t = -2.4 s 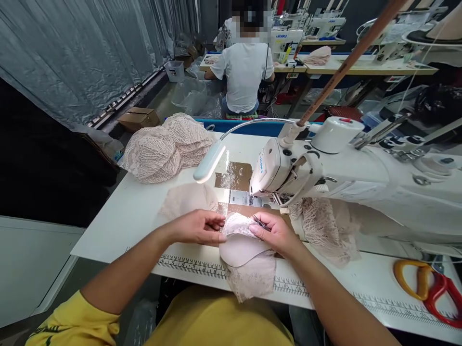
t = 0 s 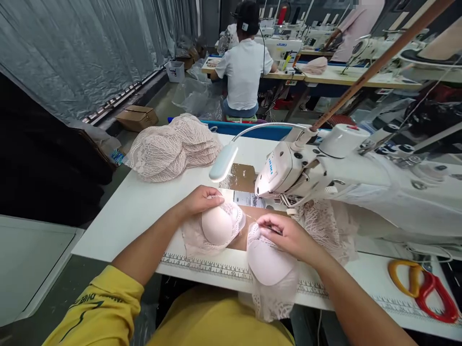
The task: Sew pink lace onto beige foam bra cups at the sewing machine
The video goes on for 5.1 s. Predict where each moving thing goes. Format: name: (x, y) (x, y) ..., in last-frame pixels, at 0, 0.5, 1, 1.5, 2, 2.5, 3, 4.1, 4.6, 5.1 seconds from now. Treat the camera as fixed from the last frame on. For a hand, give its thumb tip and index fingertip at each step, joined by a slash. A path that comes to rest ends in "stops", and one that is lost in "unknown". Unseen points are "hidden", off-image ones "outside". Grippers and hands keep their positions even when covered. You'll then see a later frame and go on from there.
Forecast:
foam bra cup with pink lace: (273, 268) (271, 269) (269, 267) (272, 265) (271, 265) (270, 267) (271, 267) (195, 139) stops
foam bra cup with pink lace: (216, 226) (221, 238) (225, 240) (226, 235) (226, 239) (224, 246) (223, 253) (159, 155) (155, 153) (155, 153)
black thread snips: (273, 229) (253, 218) (248, 214) (253, 211) (246, 216) (242, 215) (300, 260) (228, 199) (377, 249) (331, 338)
foam bra cup with pink lace: hidden hidden hidden hidden hidden hidden hidden hidden (341, 226) (343, 276)
left hand: (226, 199)/(222, 204) (220, 222)/(225, 213) (235, 219)/(234, 215) (239, 210)/(239, 214) (241, 218)/(234, 225) (241, 224)/(227, 227) (212, 243)/(211, 239) (168, 161)/(158, 135) (250, 254)/(253, 243) (380, 285)/(353, 275)
right hand: (263, 230)/(257, 227) (240, 221)/(244, 229) (237, 213)/(243, 222) (251, 213)/(244, 209) (241, 216)/(239, 214) (235, 215)/(235, 217) (288, 255)/(298, 265) (231, 201)/(216, 194) (358, 236)/(355, 240) outside

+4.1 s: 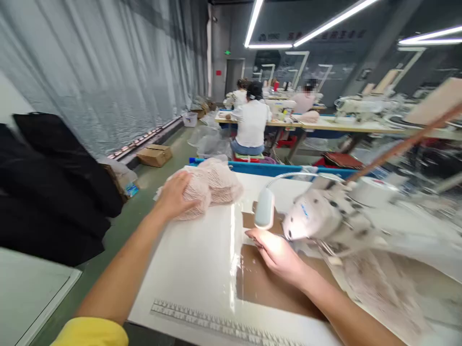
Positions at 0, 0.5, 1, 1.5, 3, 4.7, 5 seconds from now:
black thread snips: (257, 242) (427, 307) outside outside (282, 291) (397, 328) (397, 328)
foam bra cup with pink lace: hidden (392, 281) outside outside (248, 285) hidden outside
foam bra cup with pink lace: hidden hidden outside outside outside (166, 260) (166, 260)
left hand: (197, 200)/(189, 176) (301, 317)/(298, 301) outside (253, 297)/(251, 291) (262, 305)/(240, 316) outside/(275, 320) outside
right hand: (261, 244)/(244, 235) (419, 296)/(416, 301) outside outside (287, 290)/(275, 292) unknown

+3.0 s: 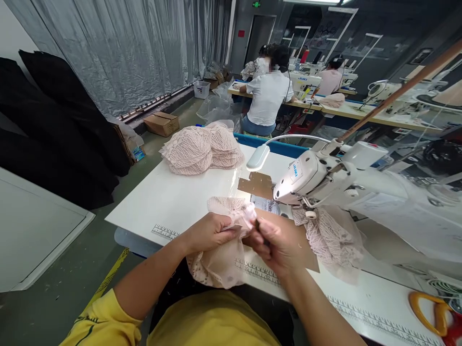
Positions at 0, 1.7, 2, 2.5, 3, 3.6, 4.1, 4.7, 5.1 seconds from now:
black thread snips: (260, 231) (348, 274) stops
foam bra cup with pink lace: (232, 219) hidden (271, 287) (279, 292) (276, 279) (260, 256) (260, 255) (257, 244) (265, 253)
foam bra cup with pink lace: (217, 259) (168, 202) stops
left hand: (240, 232)/(222, 239) (230, 270)/(248, 240) (242, 267)/(253, 266) (270, 316)/(280, 261) (275, 260)/(276, 257) (258, 256)/(248, 264) (258, 257)/(248, 263) (257, 254)/(261, 240) (248, 275)/(250, 255)

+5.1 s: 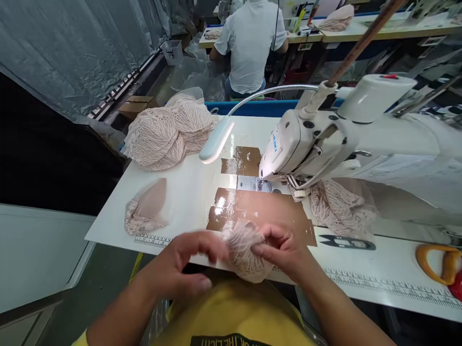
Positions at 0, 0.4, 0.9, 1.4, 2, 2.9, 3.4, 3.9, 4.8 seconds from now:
foam bra cup with pink lace: (247, 251) (239, 256) (236, 257) (244, 260) (214, 203) (238, 206) (237, 190) (237, 185) (169, 199)
left hand: (219, 293)/(225, 263) (233, 257)/(235, 244) (234, 240)/(237, 246) (245, 248)/(241, 243) (215, 183)/(209, 192) (260, 203)/(263, 202) (257, 193)/(260, 192) (253, 190)/(258, 185) (136, 196)/(139, 198)
right hand: (254, 247)/(258, 248) (243, 243)/(246, 251) (244, 236)/(247, 242) (248, 236)/(254, 246) (289, 222)/(282, 223) (274, 209)/(261, 206) (275, 203)/(261, 193) (274, 204)/(259, 193) (266, 206)/(259, 198)

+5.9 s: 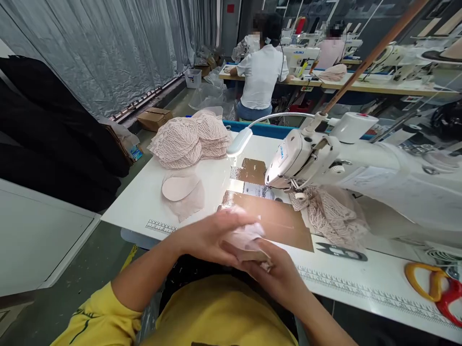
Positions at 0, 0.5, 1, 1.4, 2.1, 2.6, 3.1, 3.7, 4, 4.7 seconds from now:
foam bra cup with pink lace: (243, 235) (241, 245) (249, 249) (243, 252) (248, 254) (250, 250) (216, 192) (241, 197) (241, 202) (242, 193)
left hand: (232, 252)/(247, 224) (239, 267)/(261, 231) (234, 249)/(241, 231) (221, 231)/(227, 230) (253, 246)/(250, 239) (262, 227)/(251, 234) (220, 175)/(216, 180) (265, 212)/(261, 216) (262, 202)/(265, 206) (261, 196)/(265, 194)
right hand: (258, 256)/(255, 256) (251, 243)/(247, 246) (264, 235)/(271, 235) (264, 238)/(268, 247) (262, 233)/(265, 241) (267, 229)/(270, 239) (299, 214)/(293, 216) (275, 211)/(262, 210) (276, 212)/(262, 204) (278, 213)/(263, 201)

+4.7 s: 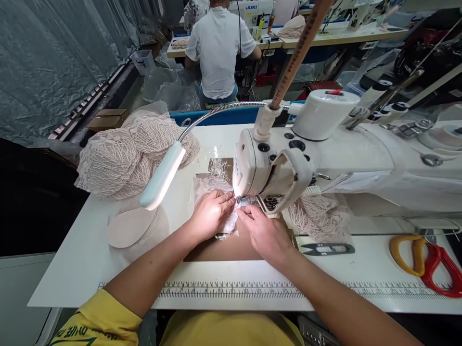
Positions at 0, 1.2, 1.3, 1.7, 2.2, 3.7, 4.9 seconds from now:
foam bra cup with pink lace: (215, 204) (224, 255) (223, 252) (219, 243) (230, 255) (218, 230) (211, 230)
left hand: (233, 208)/(238, 202) (226, 233)/(213, 223) (223, 229)/(212, 220) (194, 202)/(190, 204) (234, 232)/(242, 220) (229, 232)/(228, 235) (227, 234)/(239, 226)
right hand: (256, 222)/(238, 210) (251, 229)/(238, 228) (251, 229)/(238, 228) (253, 228)/(243, 232) (257, 226)/(242, 218) (264, 245)/(246, 242) (266, 244)/(245, 235)

